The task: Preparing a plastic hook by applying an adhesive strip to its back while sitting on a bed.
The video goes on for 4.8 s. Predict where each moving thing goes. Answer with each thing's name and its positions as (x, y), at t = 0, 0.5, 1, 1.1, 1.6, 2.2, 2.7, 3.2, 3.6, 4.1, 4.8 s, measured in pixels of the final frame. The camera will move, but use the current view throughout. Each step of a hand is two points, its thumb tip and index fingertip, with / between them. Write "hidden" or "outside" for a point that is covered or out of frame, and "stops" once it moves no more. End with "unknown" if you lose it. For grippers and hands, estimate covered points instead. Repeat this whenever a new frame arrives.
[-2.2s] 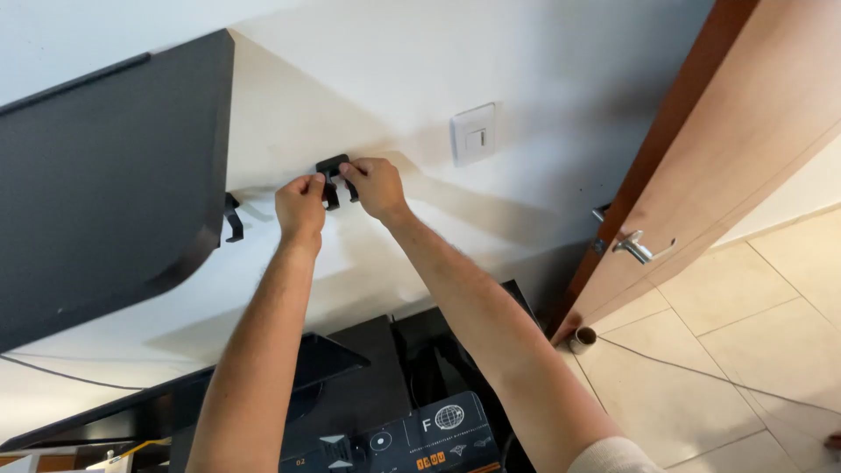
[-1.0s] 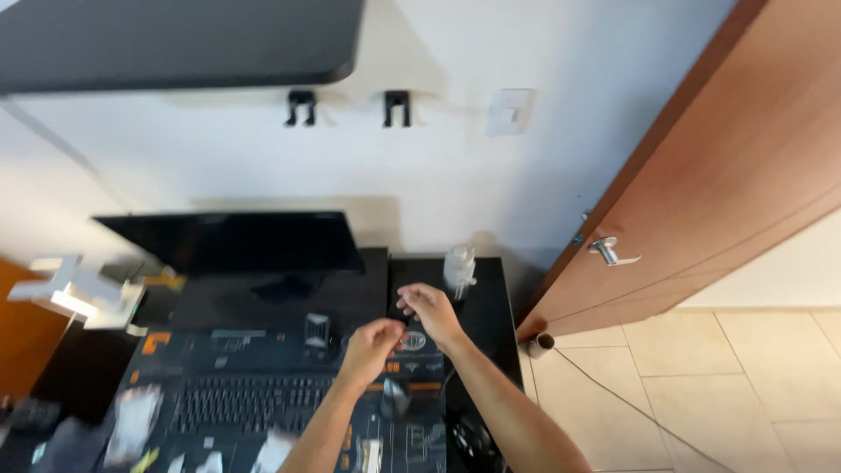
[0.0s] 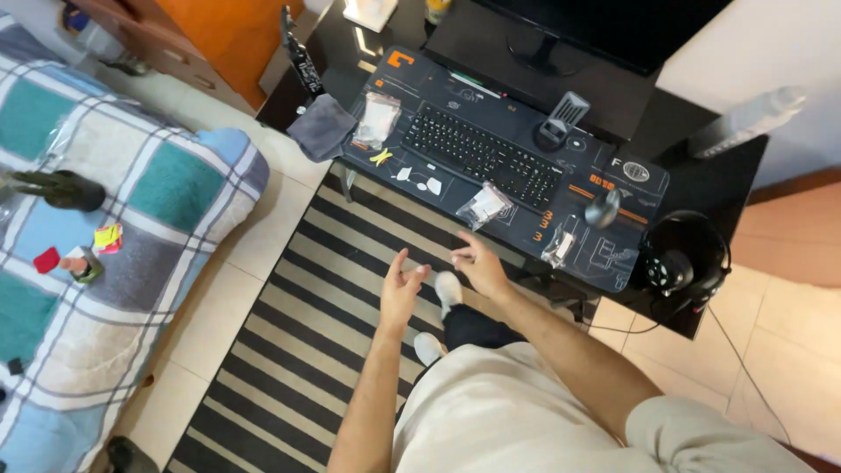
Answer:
clear zip bag with white paper: (485, 205) (483, 205) (468, 185) (469, 179) (467, 201) (457, 205) (455, 209) (449, 201) (454, 195) (454, 190) (459, 195)
left hand: (424, 267)/(406, 251) (470, 220)/(466, 212) (470, 179)/(469, 185) (471, 174)/(473, 181) (473, 206)/(473, 205) (460, 206)/(459, 208) (453, 207)/(453, 208) (442, 186)/(436, 186) (449, 186)/(446, 186) (439, 152)/(444, 157) (457, 162)/(453, 177)
right hand: (455, 260)/(459, 233) (501, 209)/(508, 217) (479, 194)/(481, 192) (471, 195)/(475, 192) (477, 203)/(474, 204) (462, 207)/(462, 205) (458, 202)/(457, 205) (464, 209)/(466, 215) (459, 199)/(451, 197) (456, 202)/(474, 199) (464, 205)/(470, 209)

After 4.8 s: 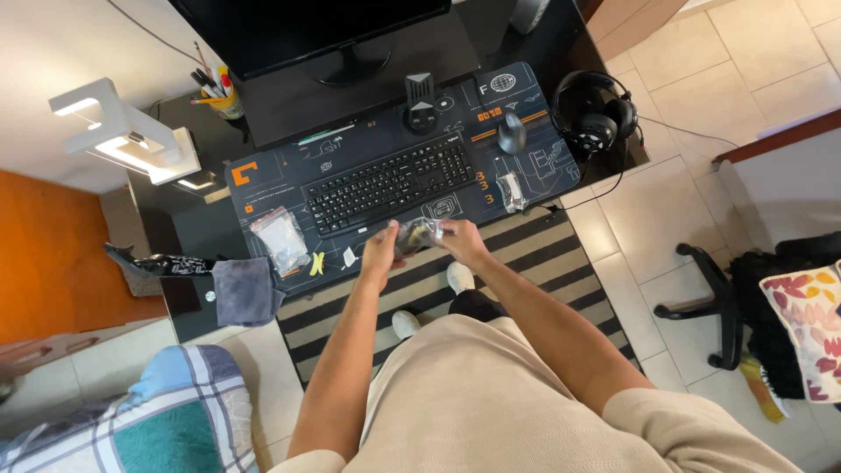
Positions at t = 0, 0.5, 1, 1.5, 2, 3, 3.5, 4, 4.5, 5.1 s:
clear zip bag with white paper: (417, 235) (432, 216) (434, 212) (429, 217) (421, 217) (421, 232) (384, 270) (339, 311) (342, 272) (318, 247)
small clear plastic packet: hidden hidden hidden hidden (473, 215) (480, 213) (445, 237) (320, 233) hidden hidden
left hand: (398, 221)/(401, 230) (417, 203)/(417, 216) (411, 206)/(421, 217) (405, 211)/(417, 222) (399, 215)/(409, 224) (398, 236)/(409, 246) (364, 288)/(375, 290) (316, 336)/(330, 333) (317, 294)/(333, 301) (304, 271)/(304, 268)
right hand: (429, 238)/(435, 236) (435, 212)/(441, 205) (451, 197)/(450, 190) (462, 191)/(463, 186) (479, 194)/(478, 189) (481, 218)/(484, 211) (447, 240)/(446, 235) (325, 239)/(327, 229) (342, 265)/(340, 258) (317, 251)/(317, 244)

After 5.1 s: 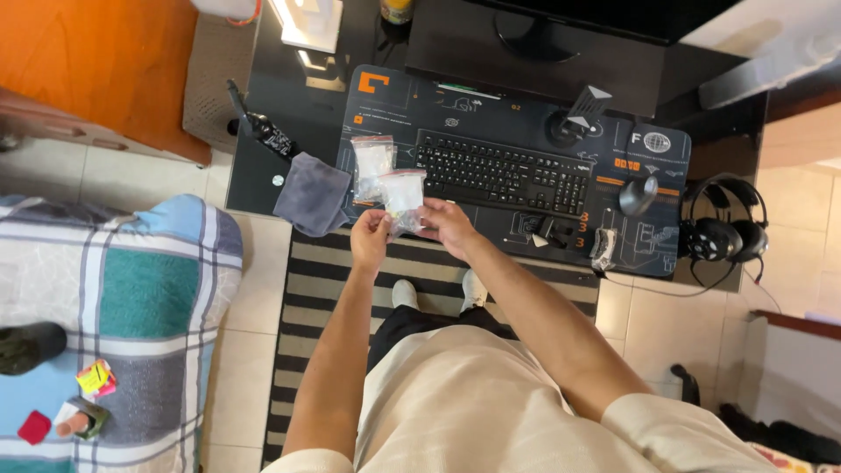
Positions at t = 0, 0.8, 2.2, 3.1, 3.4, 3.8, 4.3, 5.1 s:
clear zip bag with white paper: (403, 200) (376, 158) (392, 143) stops
black two-pronged plastic hook: (553, 231) (553, 231) (553, 231) (547, 232) (535, 221) (506, 227) hidden hidden
yellow-backed adhesive strip: hidden hidden hidden hidden (569, 225) (571, 237) (580, 248) (593, 249)
black adhesive strip: hidden hidden hidden hidden (574, 231) (576, 240) (587, 249) (597, 253)
left hand: (388, 218)/(389, 216) (359, 185)/(358, 189) (441, 234)/(442, 230) (548, 234)/(540, 226) (536, 231)/(530, 224) (513, 235)/(499, 223) (582, 250)/(578, 245) (597, 254)/(593, 251)
right hand: (416, 210)/(416, 201) (447, 237)/(447, 236) (467, 235)/(476, 222) (549, 243)/(555, 243) (576, 240)/(578, 241) (578, 248)/(578, 239) (589, 248)/(586, 244) (597, 248)/(594, 246)

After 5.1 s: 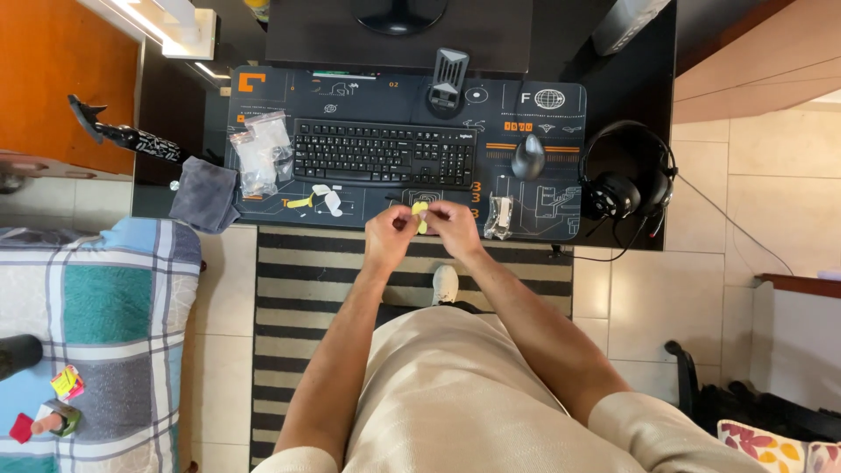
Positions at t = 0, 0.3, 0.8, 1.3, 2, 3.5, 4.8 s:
yellow-backed adhesive strip: (418, 214) (395, 208) (415, 236) (394, 229) (447, 211) hidden hidden
black adhesive strip: (423, 218) (402, 210) (422, 236) (453, 216) (480, 230) (447, 234) (492, 239)
left hand: (420, 218)/(418, 217) (394, 206)/(399, 207) (421, 222)/(419, 232) (390, 219)/(395, 220) (454, 223)/(448, 224) (447, 226)/(448, 213) (448, 210)/(447, 207)
right hand: (422, 212)/(422, 211) (437, 203)/(434, 200) (419, 229)/(421, 216) (454, 213)/(458, 204) (487, 234)/(492, 228) (452, 222)/(450, 215) (505, 233)/(505, 235)

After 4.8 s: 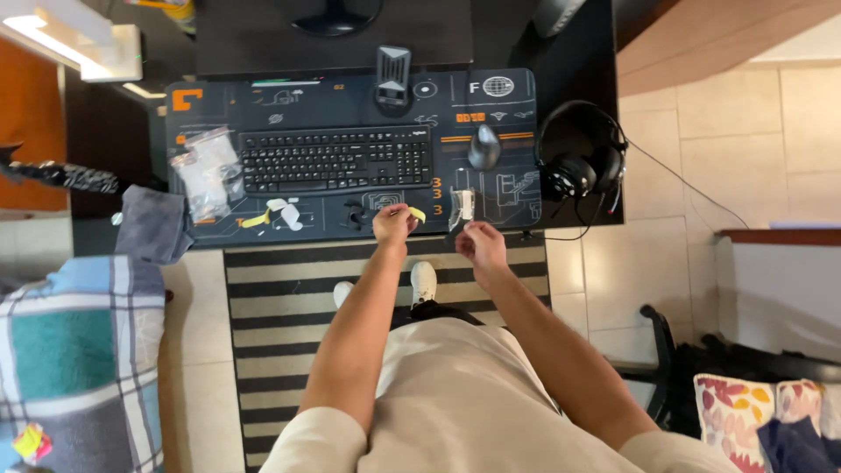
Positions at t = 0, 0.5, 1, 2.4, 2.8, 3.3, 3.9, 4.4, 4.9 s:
black two-pronged plastic hook: (356, 214) (356, 214) (355, 215) outside outside outside outside outside outside
black adhesive strip: (453, 235) (451, 233) (425, 231) outside outside outside outside outside outside
yellow backing paper: (417, 213) (430, 190) (430, 190) (430, 190) hidden hidden hidden hidden hidden
left hand: (408, 210)/(407, 207) (360, 229)/(357, 225) (353, 218)/(342, 218) outside outside outside outside outside outside
right hand: (466, 227)/(466, 229) (456, 230)/(457, 231) (425, 222)/(427, 219) outside outside outside outside outside outside

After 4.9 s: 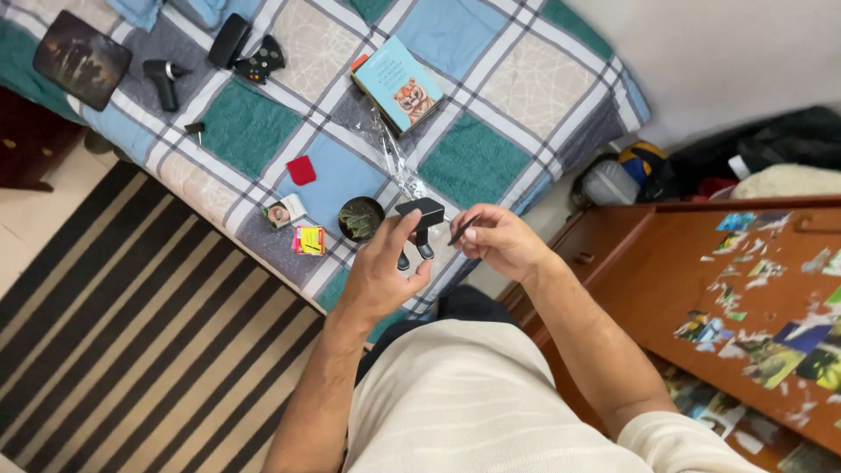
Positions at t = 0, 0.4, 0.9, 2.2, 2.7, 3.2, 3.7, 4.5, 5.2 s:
black two-pronged plastic hook: (419, 221) (448, 178) (496, 108) (505, 149) (511, 151) (510, 155) (502, 151) (496, 146) (495, 140)
black adhesive strip: (460, 231) (460, 202) (524, 130) (521, 173) (525, 173) (520, 178) (513, 177) (505, 174) (505, 168)
left hand: (426, 259)/(418, 210) (441, 222)/(437, 164) (500, 158)/(482, 89) (512, 196)/(490, 137) (514, 192)/(499, 138) (516, 197)/(497, 143) (513, 196)/(487, 136) (504, 191)/(481, 131) (503, 186)/(479, 123)
right hand: (462, 235)/(464, 225) (459, 206)/(462, 195) (519, 138)/(518, 125) (515, 181)/(518, 169) (527, 173)/(530, 163) (527, 186)/(528, 170) (516, 184)/(516, 168) (509, 181)/(514, 169) (508, 170)/(515, 163)

